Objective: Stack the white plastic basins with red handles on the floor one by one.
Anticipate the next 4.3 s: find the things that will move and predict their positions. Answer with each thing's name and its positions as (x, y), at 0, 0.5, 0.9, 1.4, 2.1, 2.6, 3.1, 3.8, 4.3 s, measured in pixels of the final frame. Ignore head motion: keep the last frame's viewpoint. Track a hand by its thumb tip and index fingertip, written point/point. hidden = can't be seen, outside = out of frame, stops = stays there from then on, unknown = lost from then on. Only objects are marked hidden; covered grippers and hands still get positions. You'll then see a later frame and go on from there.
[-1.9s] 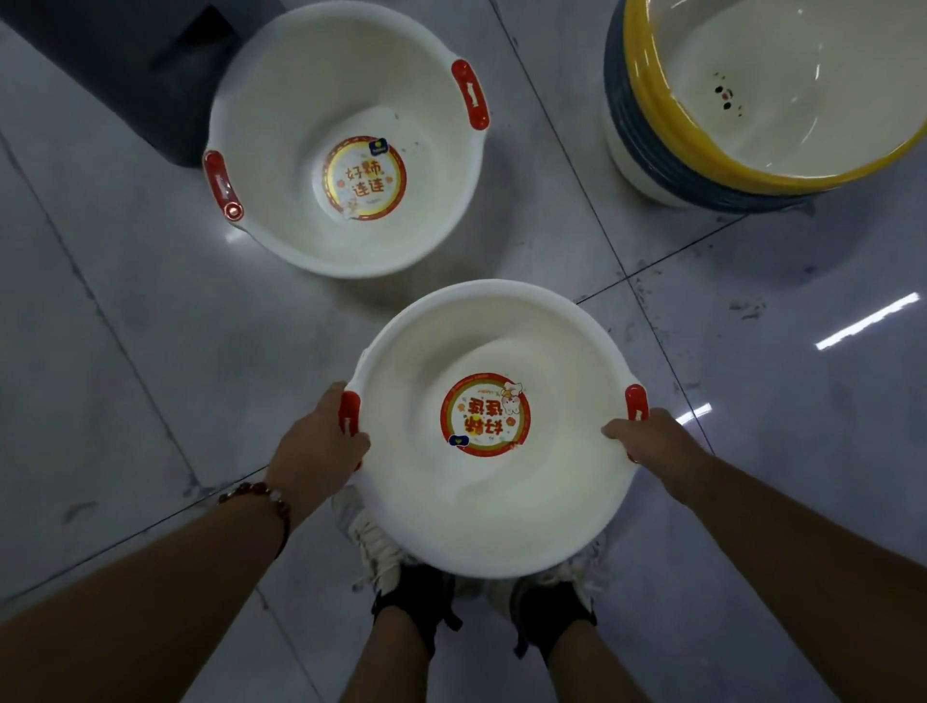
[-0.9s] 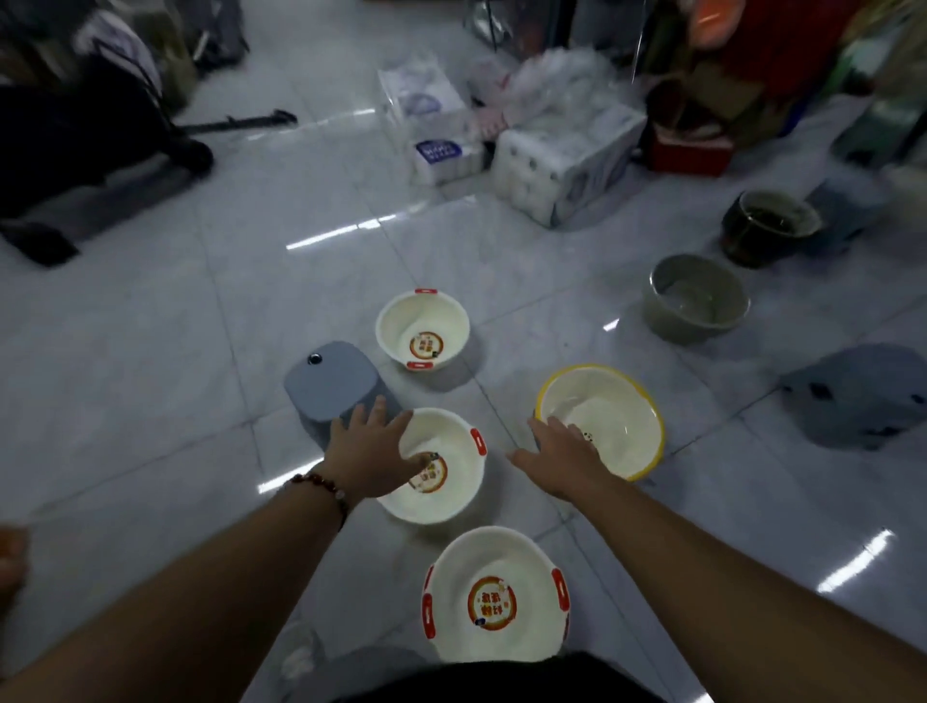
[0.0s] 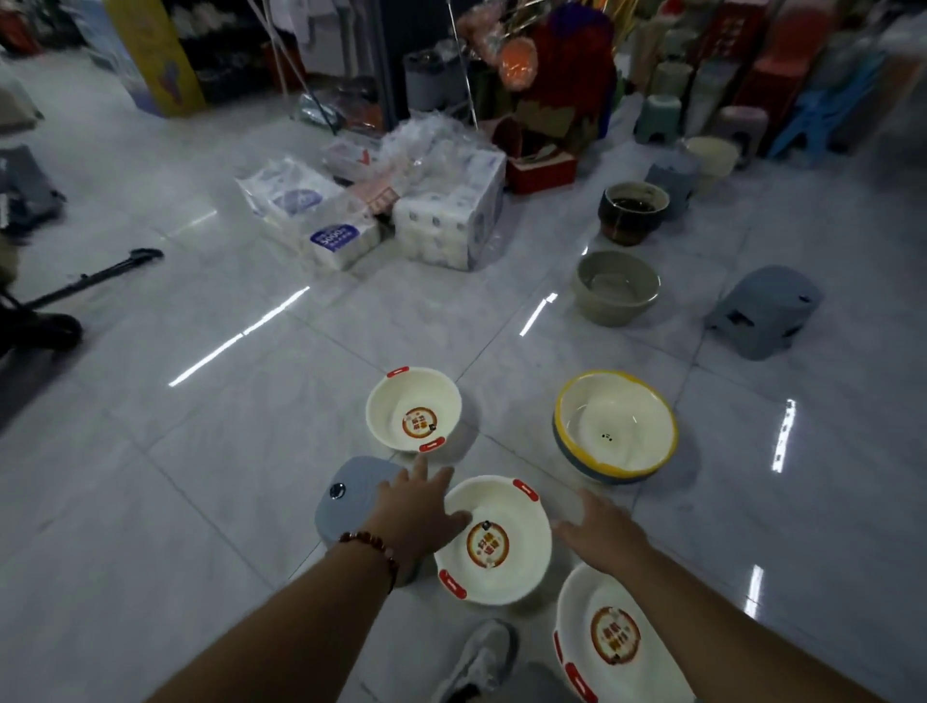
white plastic basin with red handles: (414, 410) (414, 410) (414, 410) (414, 410) (416, 408) (449, 408) (577, 502) (620, 533) (588, 551)
left hand: (473, 513)/(452, 463) (408, 410)/(399, 377) (381, 385)/(382, 362) (371, 366)/(381, 356) (394, 389)/(394, 387) (423, 370)/(424, 371) (551, 440)/(551, 439) (607, 474)/(605, 475) (571, 480)/(587, 484)
right hand: (547, 517)/(574, 494) (481, 418)/(504, 399) (452, 408)/(475, 397) (412, 396)/(430, 401) (425, 436)/(428, 447) (471, 442)/(478, 447) (591, 565)/(597, 588) (613, 596)/(618, 599) (557, 616)/(568, 632)

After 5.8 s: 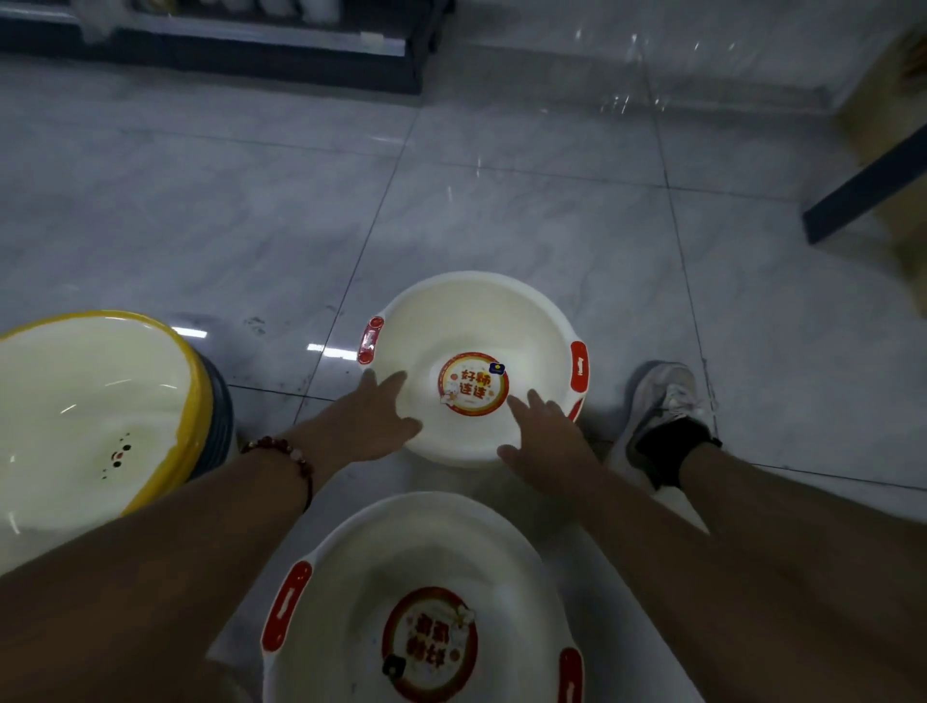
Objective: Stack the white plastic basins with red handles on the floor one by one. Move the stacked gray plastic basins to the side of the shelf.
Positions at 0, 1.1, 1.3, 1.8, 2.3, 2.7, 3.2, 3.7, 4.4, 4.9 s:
white plastic basin with red handles: (423, 616) (418, 607) (431, 511) (429, 420) (462, 308) (494, 341) (485, 396) (458, 364) stops
left hand: (419, 422)/(404, 369) (203, 585)/(188, 495) (206, 587)/(188, 478) (222, 465)/(207, 461) (311, 357)/(304, 318) (388, 340)/(374, 300) (406, 405)/(394, 367) (316, 375)/(286, 316) outside outside
right hand: (499, 444)/(512, 393) (499, 574)/(502, 545) (555, 498)/(565, 485) (631, 380)/(598, 387) (610, 295)/(614, 264) (593, 364)/(617, 351) (543, 388)/(592, 371) (447, 373)/(462, 333) outside outside

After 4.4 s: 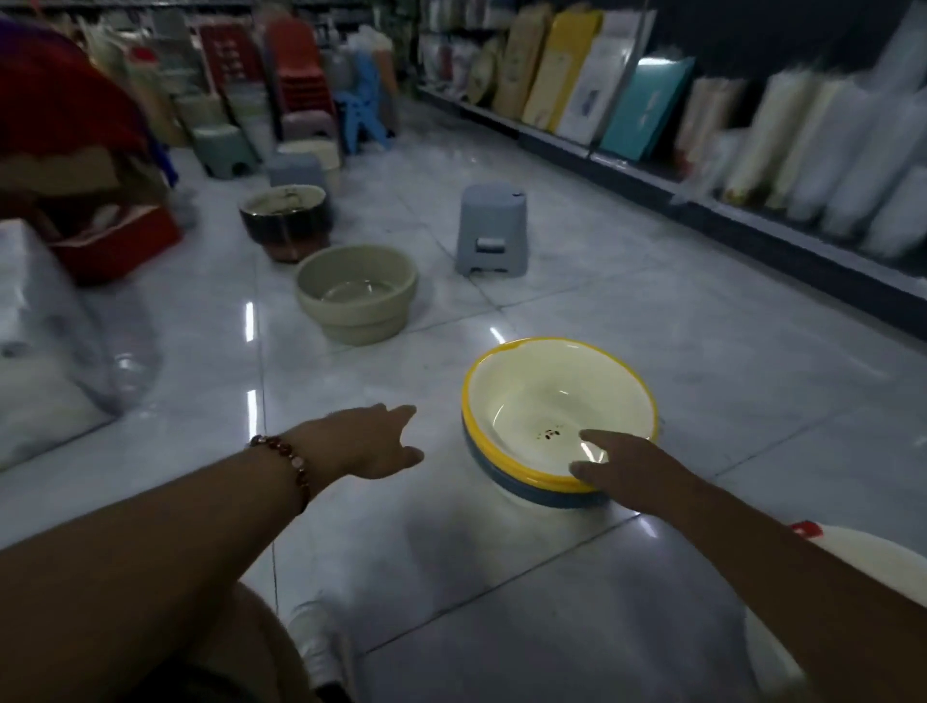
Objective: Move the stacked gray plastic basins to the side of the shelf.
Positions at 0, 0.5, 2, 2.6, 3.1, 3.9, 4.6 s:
stack of gray plastic basins: (356, 291) (356, 291) (356, 291) (356, 291) (356, 291) (359, 288) (326, 73)
left hand: (425, 447)/(413, 396) (422, 410)/(415, 386) outside (217, 76)/(218, 92) (270, 173)/(274, 184) (310, 294)/(309, 306) (263, 55)/(277, 79)
right hand: (571, 468)/(579, 433) (450, 444)/(457, 420) outside/(297, 17) (314, 49)/(341, 69) (341, 152)/(362, 166) (403, 285)/(401, 294) (383, 48)/(387, 68)

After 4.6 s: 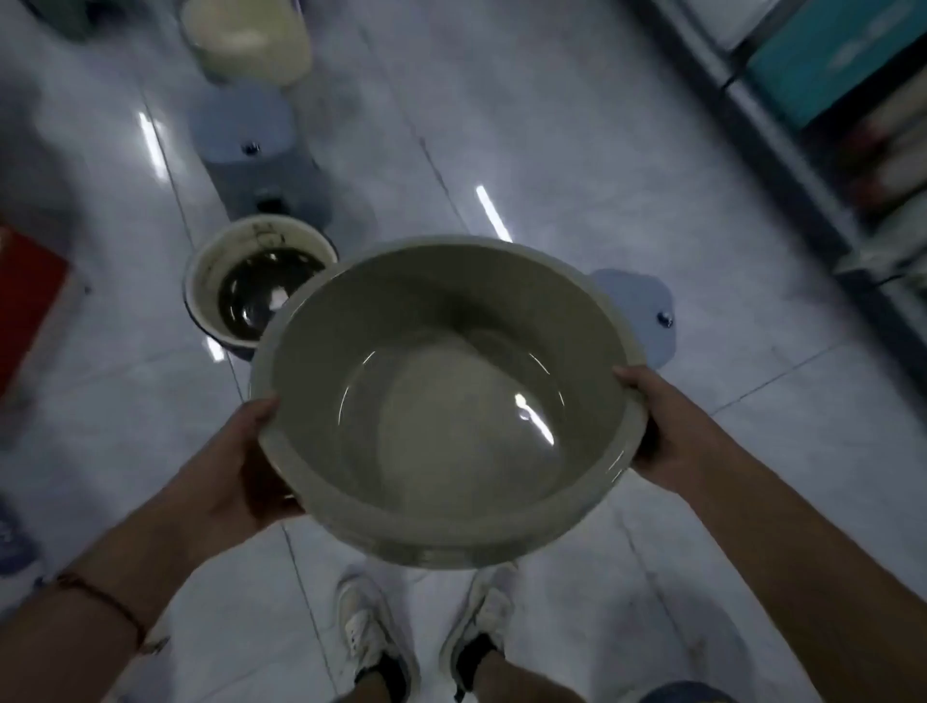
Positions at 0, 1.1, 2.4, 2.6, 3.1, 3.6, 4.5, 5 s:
stack of gray plastic basins: (449, 399) hidden outside outside outside outside outside outside

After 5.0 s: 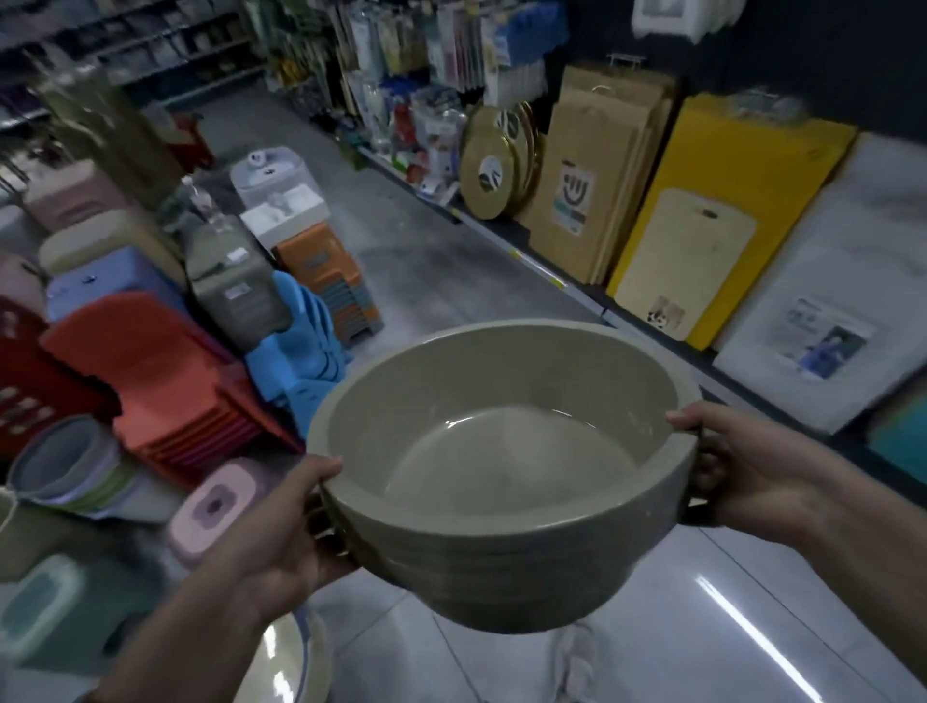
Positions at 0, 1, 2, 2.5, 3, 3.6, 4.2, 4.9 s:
stack of gray plastic basins: (504, 464) (379, 248) (392, 136) (357, 127) (350, 101) (344, 65) (319, 62) (298, 59)
left hand: (354, 466)/(363, 485) (269, 238)/(282, 257) (316, 124)/(321, 148) (294, 129)/(302, 139) (296, 91)/(300, 98) (305, 74)/(310, 81) (282, 68)/(287, 72) (265, 61)/(269, 73)
right hand: (654, 425)/(649, 449) (421, 177)/(435, 179) (434, 84)/(434, 98) (381, 70)/(389, 87) (374, 58)/(384, 76) (367, 40)/(367, 49) (333, 29)/(333, 37) (317, 38)/(318, 44)

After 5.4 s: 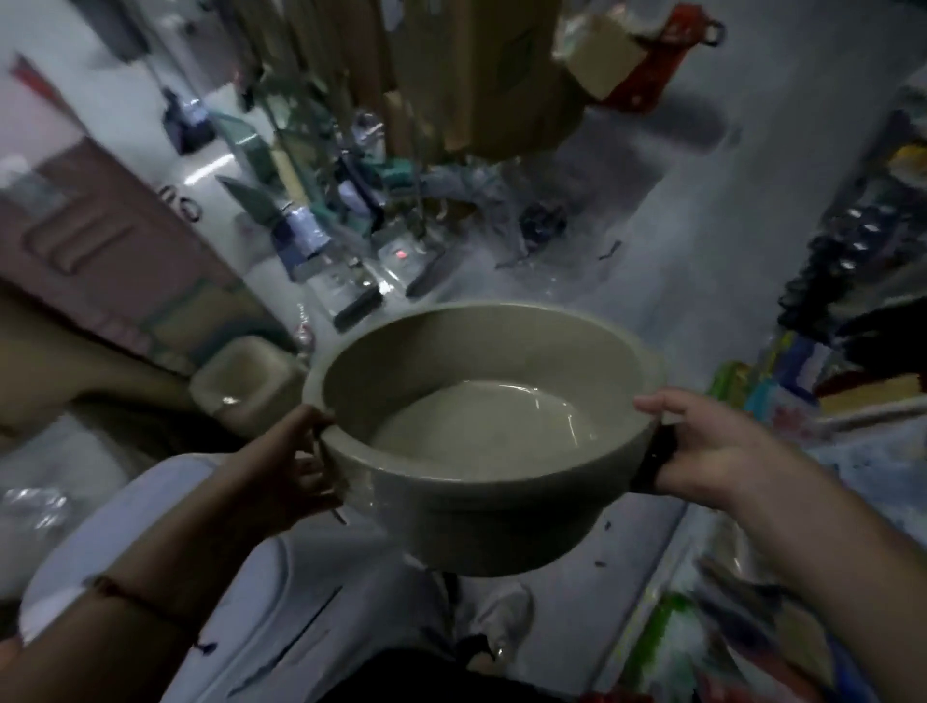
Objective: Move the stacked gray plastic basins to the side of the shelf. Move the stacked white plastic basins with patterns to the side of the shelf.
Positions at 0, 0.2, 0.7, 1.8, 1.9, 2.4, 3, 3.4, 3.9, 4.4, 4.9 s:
stack of gray plastic basins: (485, 428) (433, 368) (368, 314) (383, 398) (391, 403) (395, 409) (334, 339) hidden hidden hidden hidden
left hand: (342, 417)/(348, 439) (308, 386)/(308, 404) (308, 374)/(308, 371) (386, 453)/(372, 457) (393, 461)/(378, 464) (380, 461)/(377, 469) (171, 282)/(132, 296) outside outside unknown
right hand: (631, 406)/(611, 408) (549, 331)/(551, 346) (443, 298)/(433, 291) (435, 377)/(429, 371) (441, 387)/(437, 381) (438, 382)/(443, 381) (183, 216)/(182, 197) outside outside outside unknown

